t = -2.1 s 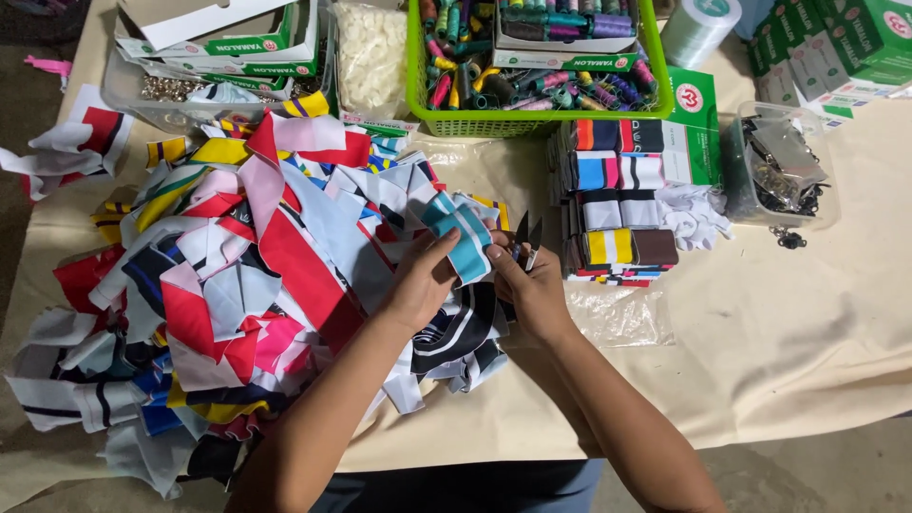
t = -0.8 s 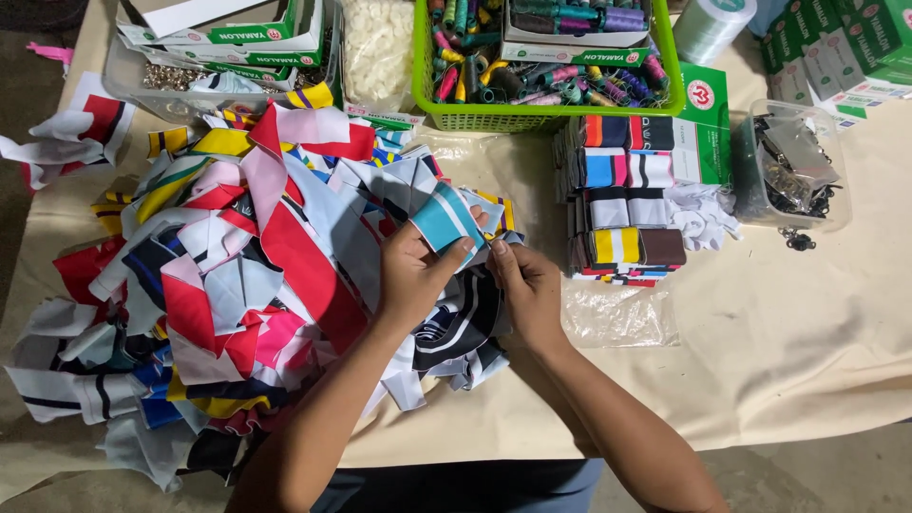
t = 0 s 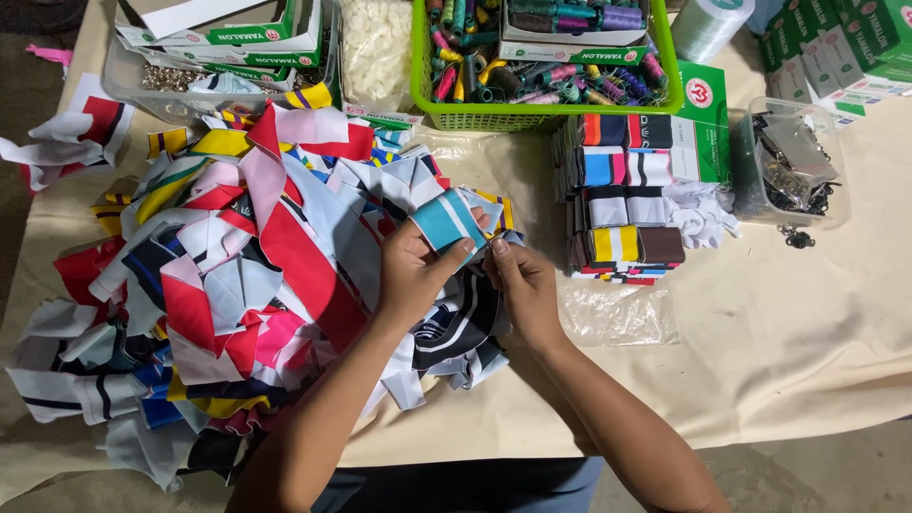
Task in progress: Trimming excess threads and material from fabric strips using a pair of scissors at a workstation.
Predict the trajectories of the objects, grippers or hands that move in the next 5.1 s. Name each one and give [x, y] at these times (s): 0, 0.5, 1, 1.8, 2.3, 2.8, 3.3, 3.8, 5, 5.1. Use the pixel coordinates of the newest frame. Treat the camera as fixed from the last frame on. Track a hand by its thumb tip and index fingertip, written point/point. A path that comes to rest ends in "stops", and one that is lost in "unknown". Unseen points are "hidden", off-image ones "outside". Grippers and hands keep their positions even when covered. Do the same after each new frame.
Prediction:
left hand: [483, 242]/[479, 213] [484, 244]/[478, 215] [483, 242]/[478, 222] [490, 244]/[480, 226] [489, 246]/[479, 227] [488, 245]/[476, 226] [490, 249]/[478, 234] [484, 249]/[475, 237] [496, 250]/[489, 234] [497, 249]/[489, 232]
right hand: [497, 238]/[479, 274] [495, 237]/[481, 277] [495, 237]/[481, 278] [496, 236]/[484, 282] [497, 236]/[487, 280] [498, 237]/[486, 283] [501, 236]/[495, 283] [504, 239]/[491, 276] [506, 239]/[497, 281] [505, 238]/[498, 283]

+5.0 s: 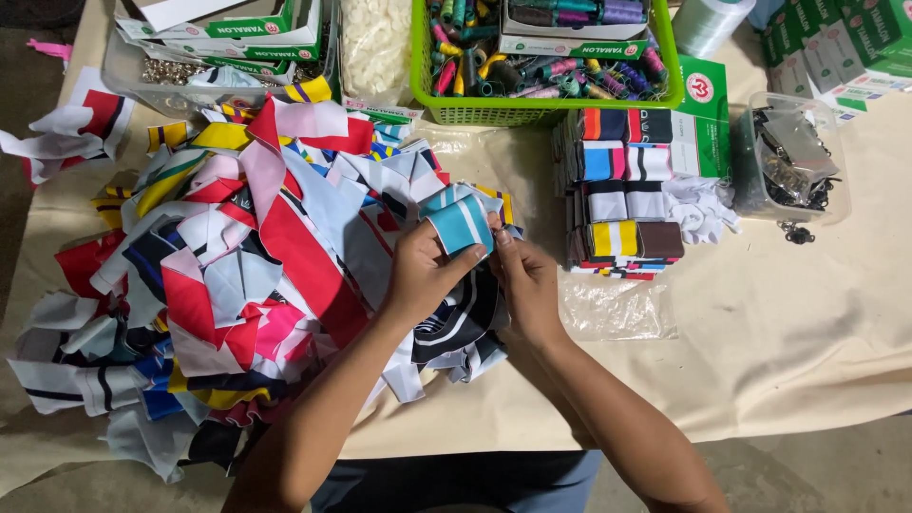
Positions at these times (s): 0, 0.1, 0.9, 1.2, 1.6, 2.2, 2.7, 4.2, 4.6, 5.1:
left hand: [496, 241]/[488, 225] [497, 241]/[489, 223] [498, 243]/[487, 231] [494, 240]/[483, 234] [491, 240]/[482, 230] [494, 246]/[484, 234] [495, 245]/[484, 227] [492, 256]/[489, 238] [499, 259]/[495, 245] [493, 260]/[493, 248]

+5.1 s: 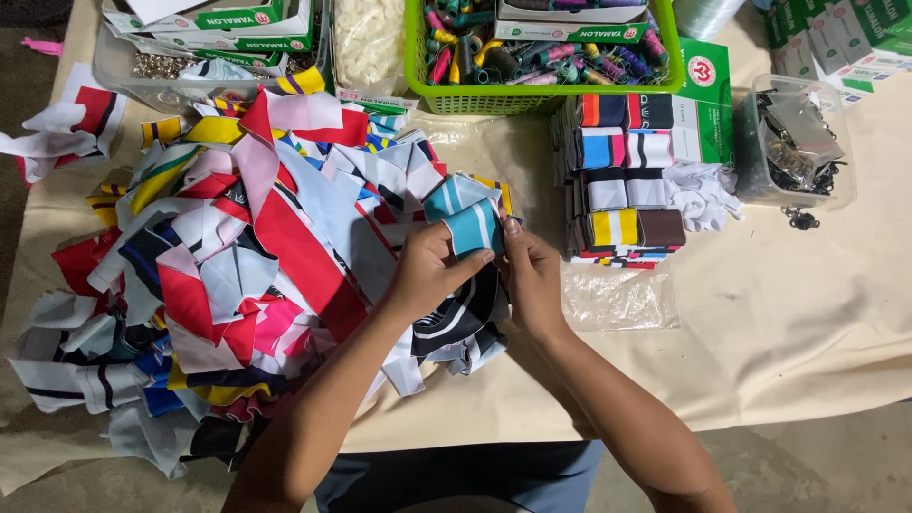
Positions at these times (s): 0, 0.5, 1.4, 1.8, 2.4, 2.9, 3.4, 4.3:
teal fabric strip with white stripes: [467, 219] [468, 222] [435, 218] [417, 227] [447, 255] [459, 236] [442, 210] [460, 208]
black thread snips: [507, 221] [510, 223] [503, 249] [457, 290] [496, 269] [507, 241] [505, 212] [526, 210]
left hand: [491, 252]/[490, 239] [497, 250]/[498, 238] [449, 208]/[448, 194] [396, 181]/[392, 149] [441, 208]/[403, 278] [442, 185]/[434, 216] [446, 198]/[441, 199] [470, 204]/[466, 182]
right hand: [511, 225]/[493, 259] [508, 219]/[491, 260] [459, 256]/[462, 249] [445, 321]/[444, 321] [481, 297]/[475, 289] [485, 273]/[487, 271] [481, 224]/[479, 220] [486, 225]/[487, 223]

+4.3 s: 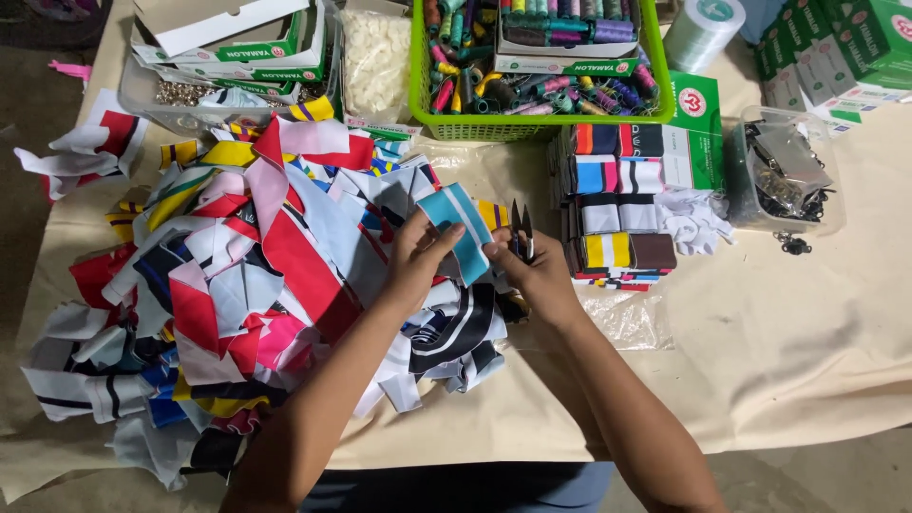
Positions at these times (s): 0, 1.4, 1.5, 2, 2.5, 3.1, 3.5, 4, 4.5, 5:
teal fabric strip with white stripes: [459, 231] [458, 223] [455, 224] [429, 203] [445, 214] [454, 222] [453, 222] [458, 226] stops
black thread snips: [522, 234] [514, 222] [513, 221] [489, 229] [492, 235] [497, 227] stops
left hand: [469, 227]/[465, 206] [453, 201]/[463, 209] [442, 198]/[454, 203] [461, 213]/[442, 192] [468, 228]/[455, 204] [478, 237]/[462, 211] [481, 239]/[464, 209] [482, 242]/[465, 211] [490, 247]/[475, 216] [489, 247]/[474, 217]
right hand: [484, 247]/[485, 245] [469, 244]/[475, 213] [467, 244]/[475, 211] [499, 221]/[467, 239] [498, 228]/[486, 270] [500, 228]/[485, 272] [498, 226]/[491, 274] [503, 227]/[495, 272] stops

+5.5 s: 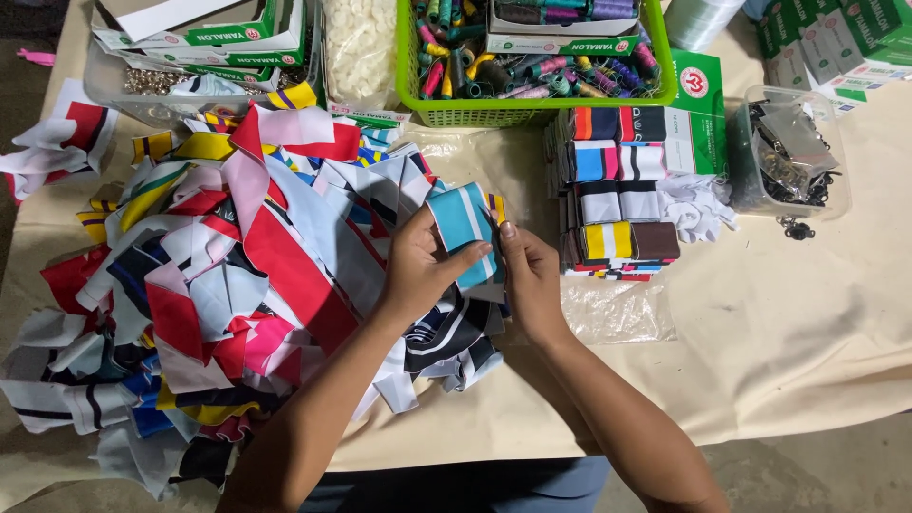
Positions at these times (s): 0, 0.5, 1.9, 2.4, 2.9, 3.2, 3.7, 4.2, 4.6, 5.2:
teal fabric strip with white stripes: [463, 229] [466, 230] [475, 233] [453, 233] [440, 209] [462, 226] [459, 236] [449, 228] stops
black thread snips: [500, 225] [501, 225] [534, 234] [512, 235] [518, 225] [521, 231] [518, 230] stops
left hand: [487, 246]/[473, 216] [493, 248]/[476, 216] [427, 190]/[480, 209] [415, 188]/[430, 197] [449, 224]/[441, 184] [476, 236]/[474, 204] [466, 212]/[471, 231] [468, 210]/[464, 232] [459, 223]/[462, 210] [468, 233]/[464, 225]
right hand: [507, 215]/[487, 263] [506, 215]/[481, 257] [502, 239]/[486, 224] [482, 246]/[474, 242] [489, 220]/[483, 204] [483, 232]/[484, 223] [479, 237]/[478, 235] [478, 229]/[475, 228] stops

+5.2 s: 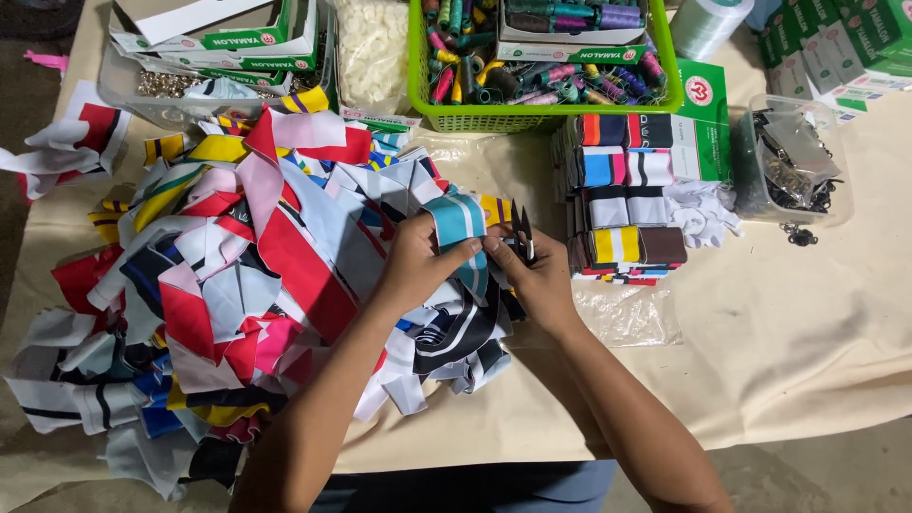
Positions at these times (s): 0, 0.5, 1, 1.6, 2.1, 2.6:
teal fabric strip with white stripes: [462, 234] [460, 240] [458, 235] [456, 232] [404, 210] [423, 205]
black thread snips: [522, 235] [512, 241] [511, 248] [499, 284] [479, 322] [781, 192]
left hand: [479, 240]/[474, 232] [477, 227]/[477, 223] [473, 222]/[474, 220] [474, 221]/[471, 219] [403, 183]/[397, 177] [439, 204]/[430, 179]
right hand: [486, 234]/[484, 232] [479, 239]/[479, 251] [480, 251]/[480, 264] [473, 276]/[475, 283] [452, 318]/[451, 314] [755, 178]/[759, 197]

